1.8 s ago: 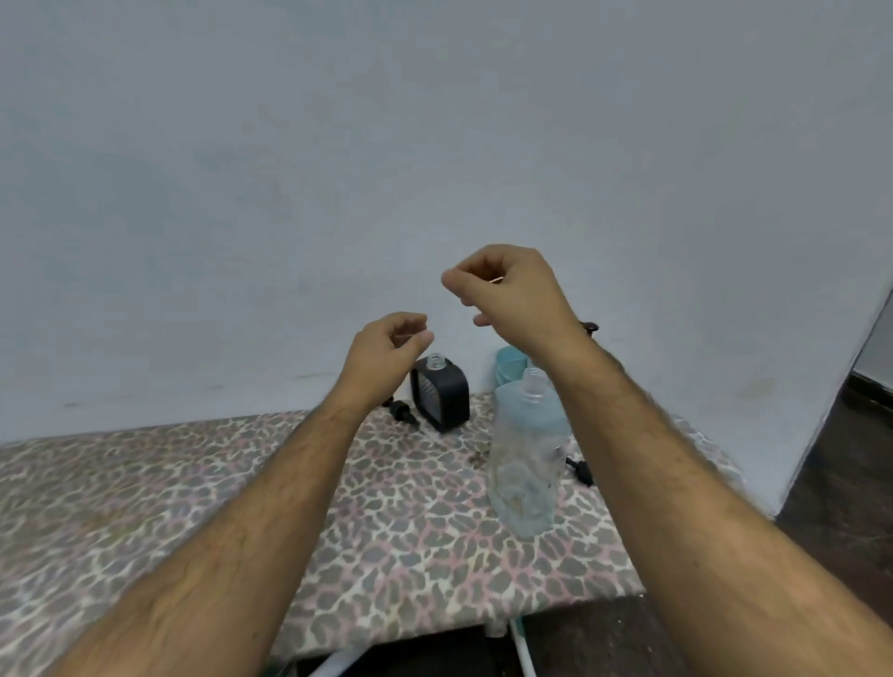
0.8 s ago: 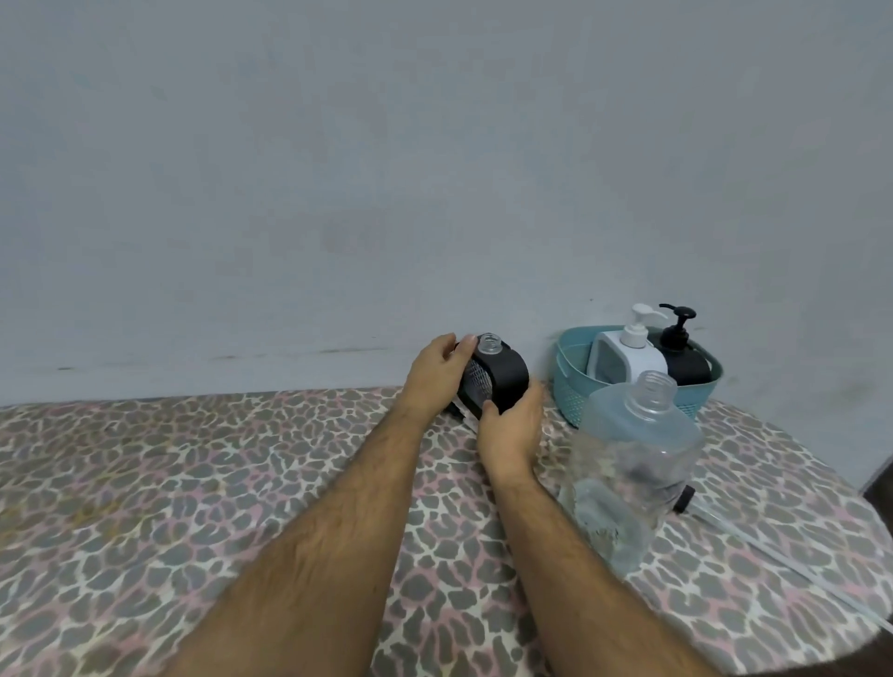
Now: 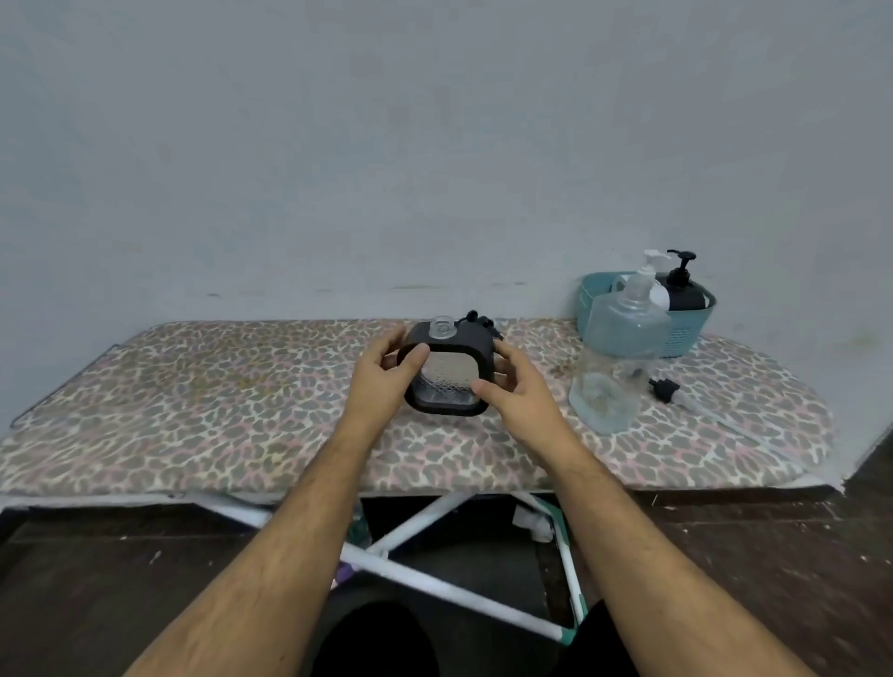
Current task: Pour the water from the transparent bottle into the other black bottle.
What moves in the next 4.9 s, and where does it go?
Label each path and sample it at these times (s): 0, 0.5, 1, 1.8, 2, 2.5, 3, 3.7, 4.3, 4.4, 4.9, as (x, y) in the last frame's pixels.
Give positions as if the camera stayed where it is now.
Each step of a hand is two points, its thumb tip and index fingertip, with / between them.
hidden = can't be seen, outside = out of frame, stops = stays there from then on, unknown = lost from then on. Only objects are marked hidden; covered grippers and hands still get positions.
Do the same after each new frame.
black square bottle with clear window: (448, 370) (452, 415) (458, 403) (459, 405) (458, 403) (457, 404) (458, 403) (439, 393) stops
large transparent bottle: (618, 357) (618, 357) (618, 357) (620, 359) (618, 356) (594, 357) (542, 376) (539, 392) (535, 382) (535, 378) (539, 369)
left hand: (424, 347)/(408, 328) (455, 405)/(428, 382) (461, 413)/(437, 376) (461, 421)/(434, 385) (462, 421)/(435, 385) (461, 422)/(434, 386) (446, 416)/(431, 384) (439, 408)/(418, 371) stops
right hand: (473, 383)/(486, 341) (485, 419)/(480, 379) (495, 405)/(488, 381) (588, 394)/(658, 366) (575, 389)/(641, 359) (571, 385)/(611, 358) (541, 400)/(581, 322) (543, 408)/(535, 319) (539, 391)/(514, 309) (538, 387)/(513, 306) (536, 377)/(502, 298)

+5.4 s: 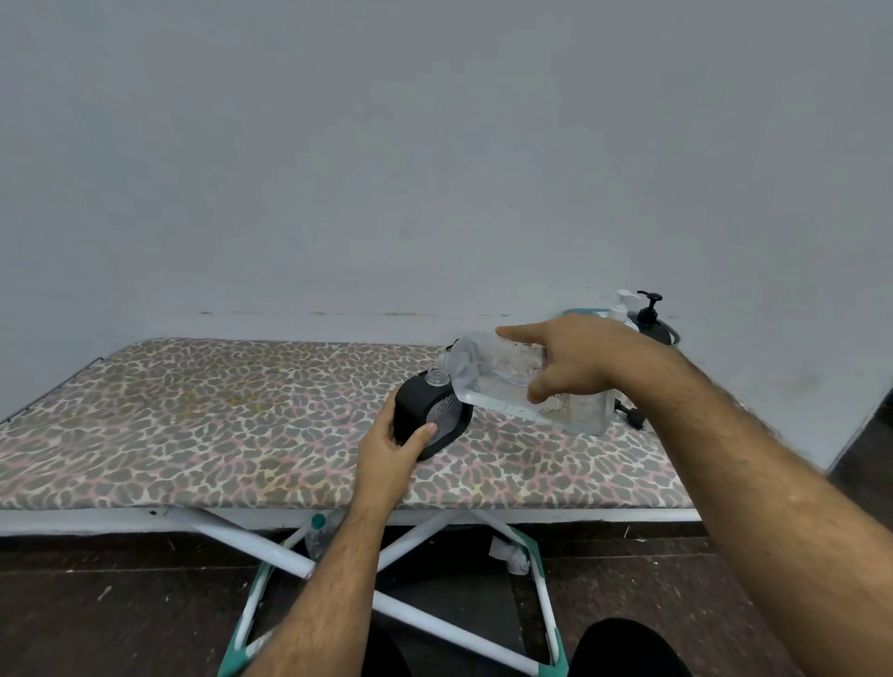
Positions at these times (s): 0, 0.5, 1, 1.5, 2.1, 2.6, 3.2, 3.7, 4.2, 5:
large transparent bottle: (529, 382) (528, 378) (527, 375) (527, 373) (527, 369) (526, 369) (526, 367) (524, 362) (522, 357) (518, 351)
right hand: (523, 391)/(490, 321) (522, 382)/(489, 313) (523, 380)/(487, 313) (523, 381)/(487, 314) (521, 381)/(487, 317) (520, 383)/(486, 320) (520, 382)/(485, 320) (519, 377)/(481, 317) (520, 370)/(479, 313) (513, 356)/(473, 303)

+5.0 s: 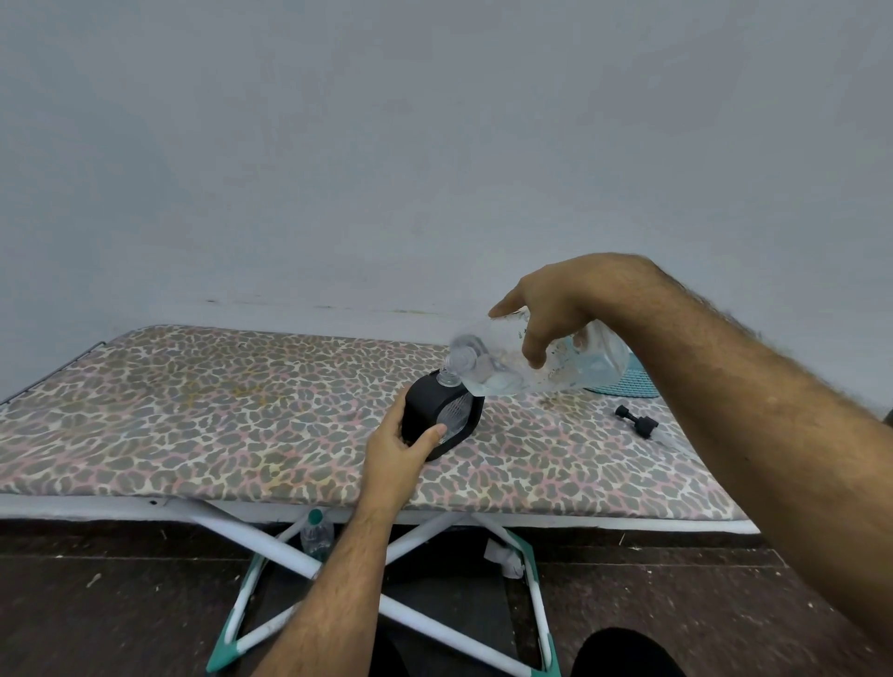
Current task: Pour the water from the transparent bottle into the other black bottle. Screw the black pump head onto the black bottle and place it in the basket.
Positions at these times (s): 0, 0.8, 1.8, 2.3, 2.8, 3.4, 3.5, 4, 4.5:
black pump head with short tube: hidden (477, 351) (477, 351) (477, 351) (477, 351) (477, 351) (477, 351) (470, 347) (497, 307)
large transparent bottle: (536, 355) (541, 398) (638, 397) (645, 394) stops
left hand: (442, 426)/(422, 386) (442, 427)/(419, 387) (441, 428)/(408, 396) (439, 426)/(406, 396) (439, 427)/(407, 397) (445, 421)/(417, 382) (443, 420)/(416, 381) (441, 419)/(419, 385) (432, 422)/(410, 390)
right hand: (532, 359)/(490, 304) (550, 413)/(534, 340) (606, 414)/(653, 399) (616, 414)/(666, 396) (557, 420)/(576, 405) (488, 360)/(494, 351) (481, 353)/(491, 341) (470, 352)/(476, 352) (491, 310)/(499, 303)

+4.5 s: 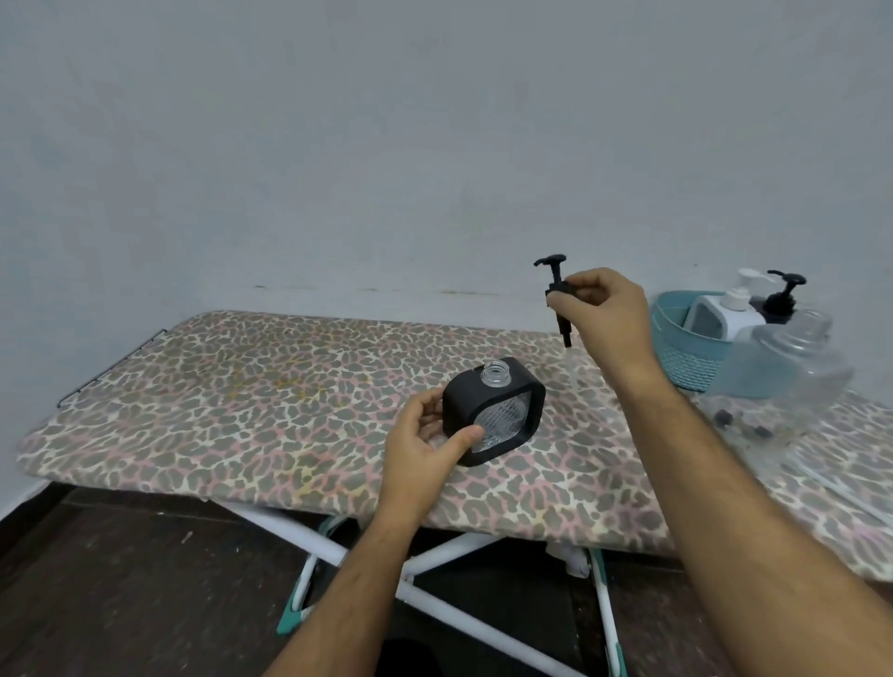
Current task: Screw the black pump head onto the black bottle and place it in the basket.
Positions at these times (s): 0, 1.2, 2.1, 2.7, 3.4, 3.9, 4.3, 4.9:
black pump head with short tube: (558, 290) (500, 341) (497, 355) stops
left hand: (476, 430)/(451, 392) (465, 420)/(445, 383) (500, 391)/(482, 340) (495, 400)/(477, 348) (495, 402)/(479, 350) (495, 402)/(478, 350) (495, 401)/(477, 348) (495, 405)/(475, 364)
right hand: (550, 295)/(561, 286) (489, 364)/(488, 339) (502, 367)/(508, 295) (498, 366)/(525, 304) (505, 363)/(533, 289) (490, 368)/(508, 296) (493, 371)/(511, 294) (500, 376)/(490, 363)

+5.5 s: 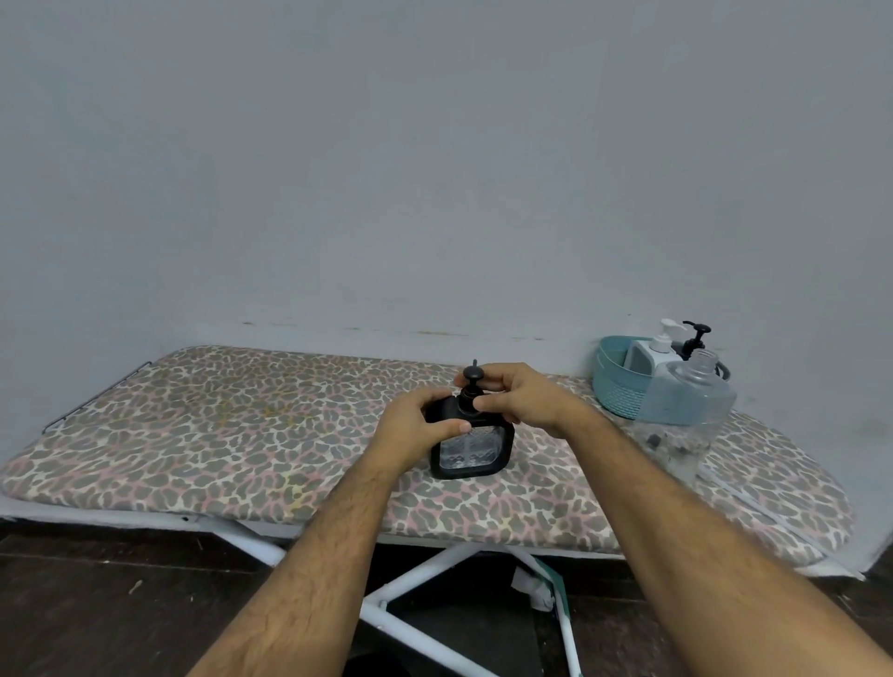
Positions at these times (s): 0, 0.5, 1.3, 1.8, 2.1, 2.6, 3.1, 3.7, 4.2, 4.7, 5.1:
black square bottle with clear window: (470, 440) (464, 441) (460, 440) (462, 440) (460, 441) (468, 436) (534, 373) (647, 292) (648, 315) (642, 342) (636, 350)
black pump head with short tube: (473, 384) (475, 383) (475, 382) (473, 382) (474, 382) (473, 385) (543, 310) (667, 226) (661, 268) (651, 307) (637, 323)
left hand: (470, 429)/(449, 393) (470, 426)/(449, 394) (469, 424)/(448, 394) (470, 425)/(446, 393) (468, 424)/(447, 392) (453, 444)/(440, 405) (505, 360)/(506, 330) (613, 273)/(624, 265) (625, 290)/(614, 302) (647, 322)/(630, 329) (627, 343)/(626, 338)
right hand: (477, 405)/(460, 383) (456, 398)/(467, 384) (460, 392)/(465, 389) (466, 399)/(462, 390) (461, 395)/(465, 380) (494, 428)/(492, 392) (566, 373)/(567, 339) (671, 284)/(676, 275) (652, 310)/(669, 303) (630, 348)/(657, 340) (626, 363)/(649, 357)

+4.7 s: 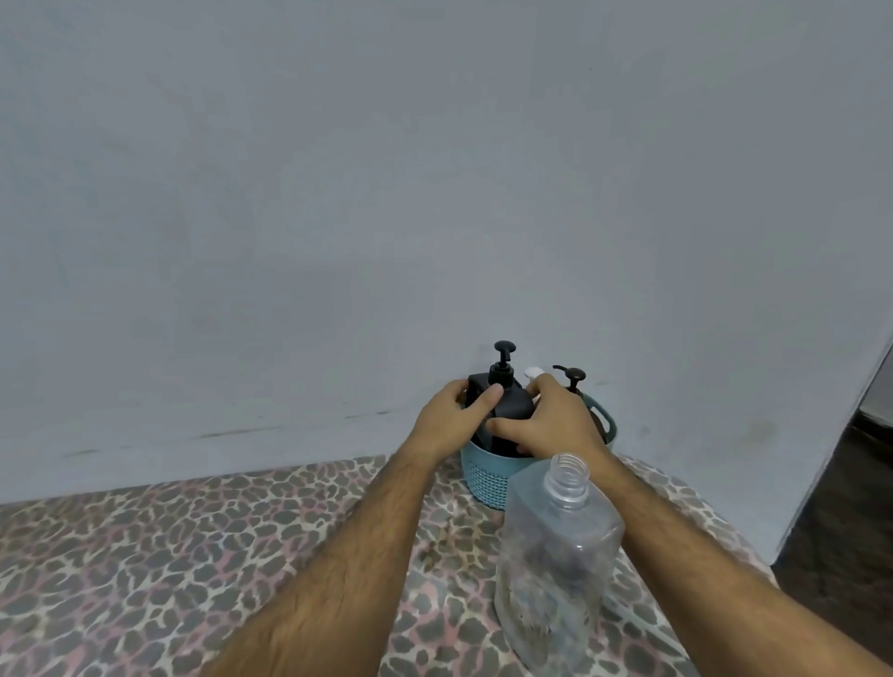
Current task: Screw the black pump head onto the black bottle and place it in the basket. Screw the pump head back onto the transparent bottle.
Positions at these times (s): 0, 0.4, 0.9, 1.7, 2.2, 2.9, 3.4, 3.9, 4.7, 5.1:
black square bottle with clear window: (501, 412) (498, 422) (495, 429) (494, 427) (495, 428) (498, 428) (501, 433) (492, 441) stops
black pump head with short tube: (504, 363) (492, 386) (491, 388) (490, 390) (492, 391) (497, 388) (500, 393) stops
large transparent bottle: (557, 565) (557, 565) (557, 565) (557, 565) (557, 565) (557, 565) (557, 565) (557, 565) (490, 578) (234, 624)
left hand: (503, 384)/(490, 387) (487, 411)/(488, 398) (491, 425)/(486, 395) (500, 443)/(491, 402) (492, 438)/(479, 395) (495, 436)/(488, 434) (488, 423)/(487, 413) (490, 474)/(492, 455) (489, 595)/(452, 512) (219, 668)/(182, 565)
right hand: (487, 424)/(521, 404) (488, 442)/(516, 427) (512, 438)/(499, 409) (523, 434)/(507, 406) (521, 434)/(504, 407) (522, 436)/(511, 428) (519, 440)/(504, 422) (596, 457)/(584, 450) (473, 636)/(509, 555) outside/(265, 579)

